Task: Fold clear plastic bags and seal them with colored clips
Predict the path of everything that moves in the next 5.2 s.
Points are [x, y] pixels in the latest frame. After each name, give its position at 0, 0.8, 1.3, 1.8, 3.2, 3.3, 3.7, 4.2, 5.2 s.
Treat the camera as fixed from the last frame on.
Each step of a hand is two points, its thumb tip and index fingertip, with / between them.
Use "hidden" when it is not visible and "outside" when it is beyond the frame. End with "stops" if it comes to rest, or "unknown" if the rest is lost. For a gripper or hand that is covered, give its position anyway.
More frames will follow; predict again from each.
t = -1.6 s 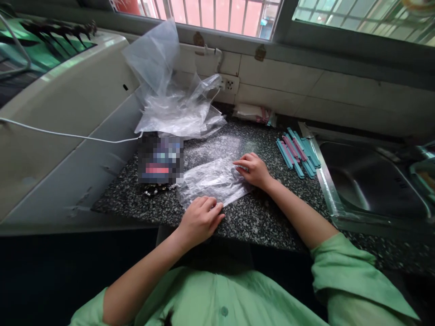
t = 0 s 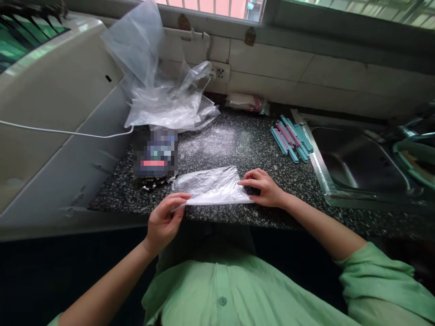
clear plastic bag: [212, 187] [210, 177] [210, 175] [213, 175] [235, 157] [233, 158] [232, 163] [239, 185] [235, 185]
left hand: [183, 206]/[186, 205] [186, 184]/[176, 165] [201, 194]/[204, 180] [209, 197]/[213, 186] [242, 148]/[238, 154] [237, 140]/[234, 148] [234, 138]/[232, 143] [245, 155]/[242, 159] [245, 156]/[242, 160]
right hand: [245, 193]/[237, 185] [243, 178]/[246, 183] [244, 180]/[244, 179] [243, 182]/[245, 184] [265, 156]/[250, 149] [261, 163]/[243, 155] [240, 179]/[244, 183] [252, 157]/[255, 162] [279, 138]/[278, 139]

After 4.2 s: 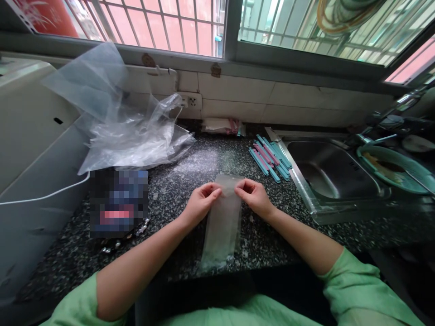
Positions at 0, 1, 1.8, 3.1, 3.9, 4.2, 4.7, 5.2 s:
clear plastic bag: [222, 225] [217, 226] [213, 220] [211, 221] [209, 222] [208, 223] [202, 223] [203, 226]
pink sealing clip: hidden [262, 151] [256, 149] [217, 182] [222, 181] [219, 185] stops
left hand: [224, 190]/[223, 192] [224, 191]/[223, 193] [215, 183]/[209, 187] [215, 186]/[214, 185] [219, 189]/[217, 186] [218, 190]/[218, 187] [200, 167]/[209, 185] [208, 175]/[205, 187]
right hand: [232, 190]/[237, 193] [257, 162]/[257, 162] [263, 157]/[264, 159] [233, 183]/[232, 192] [235, 188]/[234, 188] stops

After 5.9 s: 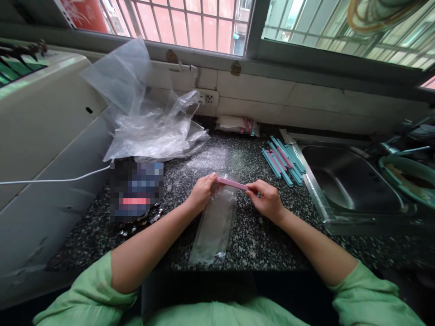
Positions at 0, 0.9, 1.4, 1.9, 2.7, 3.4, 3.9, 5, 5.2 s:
pink sealing clip: [232, 183] [237, 181] [259, 186] [254, 182] [262, 176] [254, 186] [251, 189] [236, 187] [231, 186]
left hand: [222, 172]/[218, 185] [219, 170]/[215, 184] [217, 169]/[215, 182] [215, 166]/[211, 180] [230, 184]/[228, 185] [228, 180]/[210, 157] [233, 185]/[228, 177] [230, 181]/[217, 187] [231, 182]/[218, 189]
right hand: [247, 190]/[246, 190] [252, 185]/[252, 183] [255, 188]/[256, 186] [251, 185]/[252, 182] [257, 176]/[259, 174] [249, 186]/[249, 184] [246, 190]/[247, 188] [248, 194]/[247, 187] [246, 196]/[243, 190]

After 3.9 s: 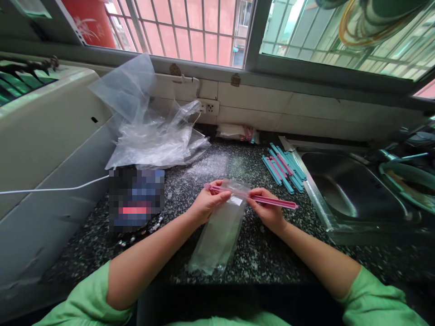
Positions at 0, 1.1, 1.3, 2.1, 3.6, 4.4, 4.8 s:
pink sealing clip: [251, 197] [237, 195] [232, 194] [229, 192] [234, 194] stops
left hand: [233, 193]/[229, 184] [231, 188]/[218, 195] [232, 190]/[219, 197] [231, 192]/[226, 196] [232, 190]/[227, 192] stops
right hand: [247, 198]/[248, 196] [249, 202]/[248, 195] [247, 203]/[244, 198] [246, 201]/[238, 193] [241, 202]/[242, 204] stops

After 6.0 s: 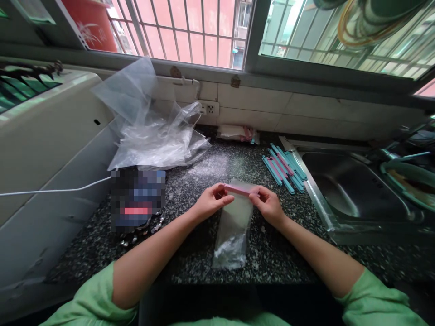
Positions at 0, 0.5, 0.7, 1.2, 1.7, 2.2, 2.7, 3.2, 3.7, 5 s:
clear plastic bag: [233, 225] [233, 223] [236, 221] [232, 224] [236, 188] [238, 149] [237, 134] stops
pink sealing clip: [237, 190] [232, 189] [232, 187] [230, 189] [238, 164] [252, 137] stops
left hand: [237, 199]/[232, 196] [232, 190]/[231, 190] [229, 187]/[228, 187] [231, 188]/[228, 190] [237, 184]/[235, 183] [223, 156]/[223, 155] [225, 139]/[217, 128] [224, 142]/[220, 133] [222, 153]/[224, 156] [126, 124]/[124, 117]
right hand: [248, 195]/[251, 198] [238, 202]/[241, 201] [237, 203]/[241, 208] [244, 193]/[242, 191] [249, 170]/[248, 170] [256, 148]/[258, 149] [254, 139]/[257, 142] [250, 136]/[254, 140] [240, 149]/[242, 152] [175, 140]/[172, 129]

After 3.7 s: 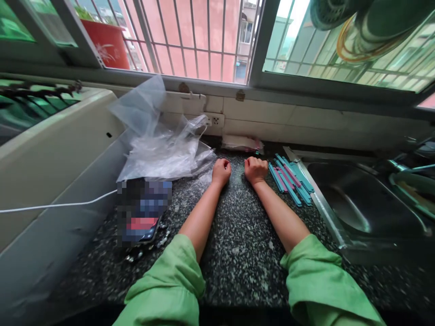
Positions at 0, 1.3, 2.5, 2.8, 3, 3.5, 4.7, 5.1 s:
clear plastic bag: [191, 136] [188, 138] [238, 170] [246, 193] [247, 191] [259, 195] [252, 235] [244, 224]
left hand: [228, 164]/[229, 167] [137, 137]/[135, 130] [216, 176]/[218, 175] [229, 199]/[232, 197] [233, 203]/[234, 200] [225, 202]/[224, 205] [230, 197]/[226, 198] [215, 190]/[211, 194]
right hand: [245, 160]/[247, 163] [182, 151]/[180, 140] [267, 203]/[260, 197] [270, 209]/[272, 201] [270, 203]/[270, 200] [288, 202]/[287, 207] [267, 219]/[263, 220] [284, 205]/[277, 206]

